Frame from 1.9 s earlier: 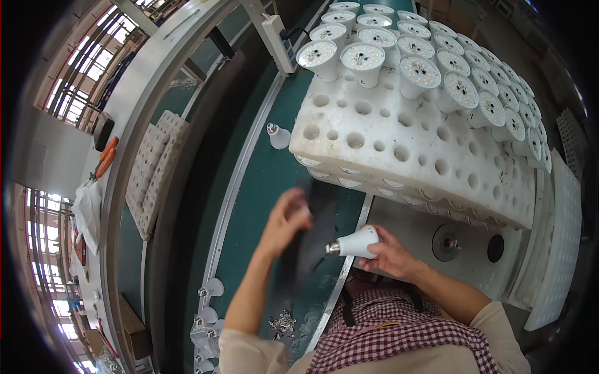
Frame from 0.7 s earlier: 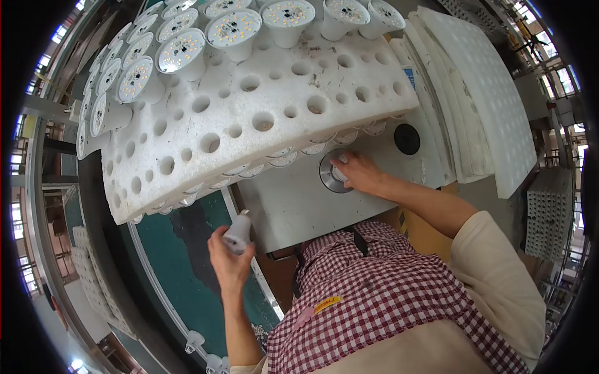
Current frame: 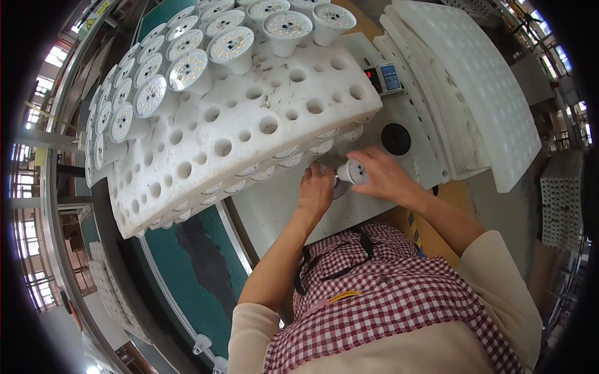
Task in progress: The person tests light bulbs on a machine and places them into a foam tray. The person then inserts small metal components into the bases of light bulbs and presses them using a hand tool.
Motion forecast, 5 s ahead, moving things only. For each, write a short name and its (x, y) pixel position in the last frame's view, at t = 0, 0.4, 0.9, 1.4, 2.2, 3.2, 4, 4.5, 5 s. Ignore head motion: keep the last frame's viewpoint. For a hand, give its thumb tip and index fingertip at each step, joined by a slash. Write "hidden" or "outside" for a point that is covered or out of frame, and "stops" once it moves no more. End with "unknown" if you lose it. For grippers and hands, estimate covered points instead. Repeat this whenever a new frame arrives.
white LED bulb: (352, 172) (382, 161) (280, 217) (216, 336) (217, 328) hidden (362, 198) (403, 201) (406, 95)
white LED bulb: (325, 174) (293, 213) (250, 263) (208, 353) (196, 345) (314, 187) (328, 179) (383, 173) (362, 49)
white LED bulb: hidden hidden (187, 352) (192, 352) hidden (203, 341) (293, 203) (305, 185) (363, 169)
left hand: (326, 189)/(329, 168) (330, 187)/(337, 166) (248, 243)/(243, 240) (197, 343)/(191, 348) (224, 364)/(219, 366) (213, 347)/(216, 354) (304, 212)/(294, 187) (331, 185)/(333, 167) (339, 204)/(342, 147)
right hand: (358, 185)/(353, 153) (391, 181)/(391, 143) (287, 211)/(268, 197) (201, 339)/(202, 335) (204, 334)/(196, 323) (331, 193)/(312, 171) (340, 191)/(328, 164) (392, 195)/(389, 155) (376, 75)/(358, 27)

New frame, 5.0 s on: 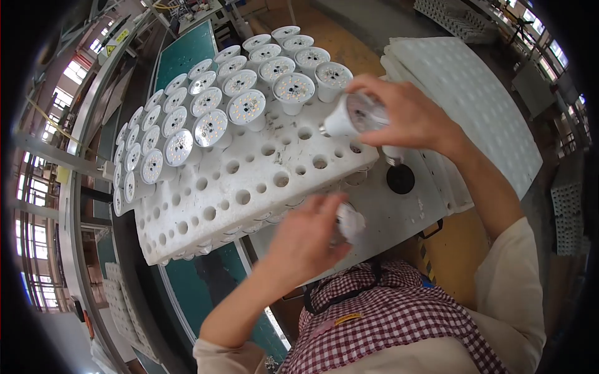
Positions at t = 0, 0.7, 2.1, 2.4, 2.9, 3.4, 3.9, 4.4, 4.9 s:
white LED bulb: (393, 151) (344, 101) hidden hidden hidden hidden hidden hidden hidden
white LED bulb: (354, 115) (310, 118) hidden hidden hidden hidden hidden hidden hidden
white LED bulb: (347, 223) (264, 136) hidden hidden hidden hidden hidden hidden hidden
left hand: (340, 245)/(340, 199) (268, 167)/(254, 120) outside outside outside outside outside outside outside
right hand: (367, 136)/(351, 93) (326, 117)/(320, 76) (355, 312)/(356, 307) (346, 301)/(348, 295) (373, 299)/(373, 293) (333, 334)/(331, 330) (296, 321)/(290, 315) outside outside

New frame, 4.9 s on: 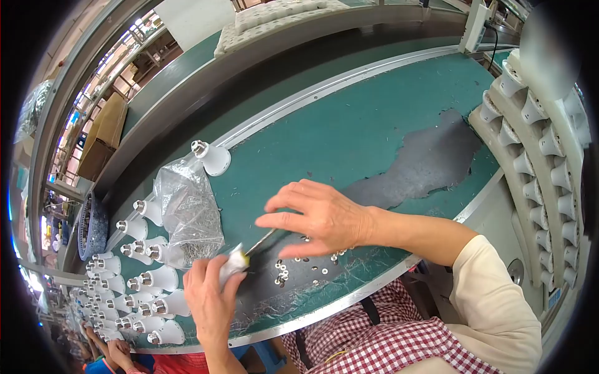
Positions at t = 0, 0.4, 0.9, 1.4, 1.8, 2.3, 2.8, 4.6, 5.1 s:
white LED bulb: (212, 158) (212, 158) (227, 152) (373, 132) stops
white LED bulb: (172, 304) (172, 304) (172, 304) (172, 304) (172, 304) (203, 275) (268, 203) stops
screwdriver with white wrapped handle: (230, 266) (275, 168) (265, 195) (255, 203) (279, 159) (281, 141) (282, 138) (280, 143) (279, 144)
left hand: (243, 278)/(226, 262) (193, 155)/(152, 143) (228, 147)/(214, 139) (370, 135)/(361, 108) (160, 297)/(141, 297) (201, 279)/(181, 267) (272, 254)/(259, 242) (247, 202)/(247, 191) (248, 199)/(248, 191)
right hand: (279, 244)/(269, 223) (308, 178)/(319, 162) (299, 199)/(302, 180) (301, 198)/(296, 178) (313, 170)/(307, 151) (308, 159)/(310, 141) (310, 157)/(312, 140) (309, 162)/(311, 146) (309, 162)/(311, 147)

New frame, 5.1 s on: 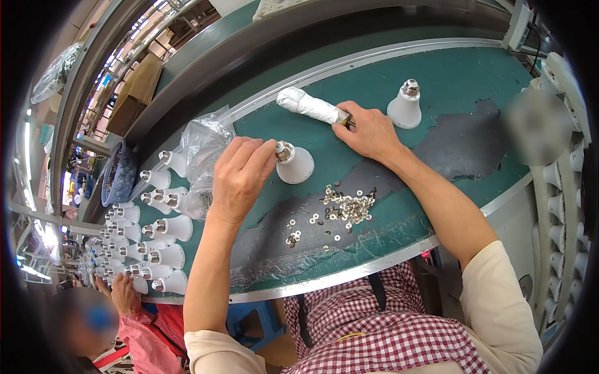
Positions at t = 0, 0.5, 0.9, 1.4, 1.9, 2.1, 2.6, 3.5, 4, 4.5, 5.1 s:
white LED bulb: (292, 162) (292, 162) (292, 162) (292, 162) (293, 156) (289, 156) (294, 161) (300, 157) (385, 62) stops
white LED bulb: (175, 227) (175, 227) (175, 227) (175, 227) (175, 227) (175, 227) (175, 227) (175, 227) (175, 227) (166, 202) (300, 154)
screwdriver with white wrapped handle: (310, 106) (310, 106) (309, 107) (312, 109) (316, 108) (312, 103) (334, 102) (282, 134) (275, 191) (342, 102) (337, 104)
left hand: (270, 152)/(271, 143) (266, 154)/(270, 141) (267, 154)/(269, 141) (267, 143)/(265, 141) (272, 134)/(277, 132) (272, 133)/(279, 131) (281, 148)/(282, 141) (288, 168)/(278, 152) (170, 195)/(158, 182) (163, 208)/(150, 200) (248, 160)/(243, 150)
right hand: (338, 126)/(341, 112) (338, 127)/(340, 112) (337, 126)/(341, 114) (336, 128)/(339, 114) (342, 115)/(347, 109) (337, 120)/(341, 107) (353, 134)/(349, 116) (335, 151)/(314, 127) (324, 205)/(303, 181) (362, 116)/(365, 103) (359, 119)/(370, 112)

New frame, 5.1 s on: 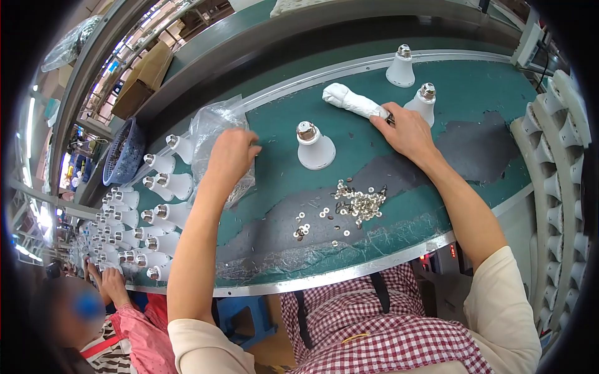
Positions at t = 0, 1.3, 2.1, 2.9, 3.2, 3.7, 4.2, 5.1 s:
small thin metal pin: hidden (267, 159) (305, 123) hidden hidden hidden hidden hidden
left hand: (262, 149)/(257, 139) (261, 156)/(260, 154) (301, 122)/(299, 118) (377, 174)/(377, 168) (380, 177)/(385, 168) (378, 175)/(382, 167) (317, 132)/(319, 115) (302, 128)/(308, 106)

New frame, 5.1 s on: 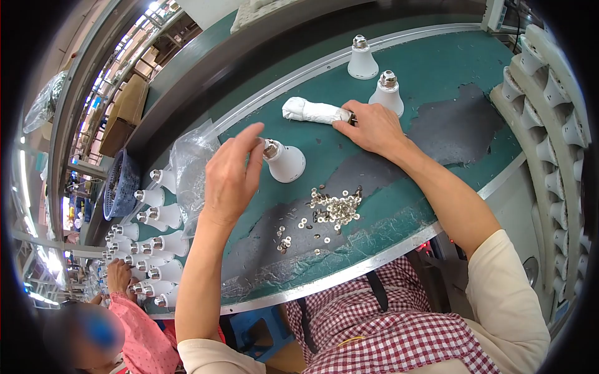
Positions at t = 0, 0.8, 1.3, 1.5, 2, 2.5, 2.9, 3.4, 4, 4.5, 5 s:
white LED bulb: (283, 160) (281, 162) (276, 164) (283, 157) (281, 159) (272, 163) (350, 84) (373, 75) stops
white LED bulb: (168, 270) (168, 270) (168, 270) (168, 270) (168, 270) (166, 256) (165, 244) (273, 174) (269, 170) stops
screwdriver with white wrapped handle: (314, 112) (318, 110) (302, 106) (300, 108) (261, 108) (277, 193) (330, 96) (331, 84) (327, 88) stops
small metal contact pin: hidden hidden hidden hidden hidden hidden hidden hidden hidden (326, 187) (249, 151)
left hand: (259, 148)/(258, 126) (275, 138)/(275, 141) (271, 140)/(275, 140) (282, 152)/(276, 139) (285, 153)/(277, 140) (166, 217)/(152, 208) (158, 240)/(148, 232) (275, 171)/(269, 149) (317, 196)/(315, 190) (316, 189)/(315, 183) (243, 154)/(241, 146)
right hand: (338, 125)/(346, 113) (344, 118)/(348, 109) (335, 117)/(331, 105) (340, 118)/(330, 112) (321, 132)/(305, 105) (320, 198)/(306, 186) (350, 115)/(349, 119) (347, 110)/(348, 101) (343, 114)/(344, 102) stops

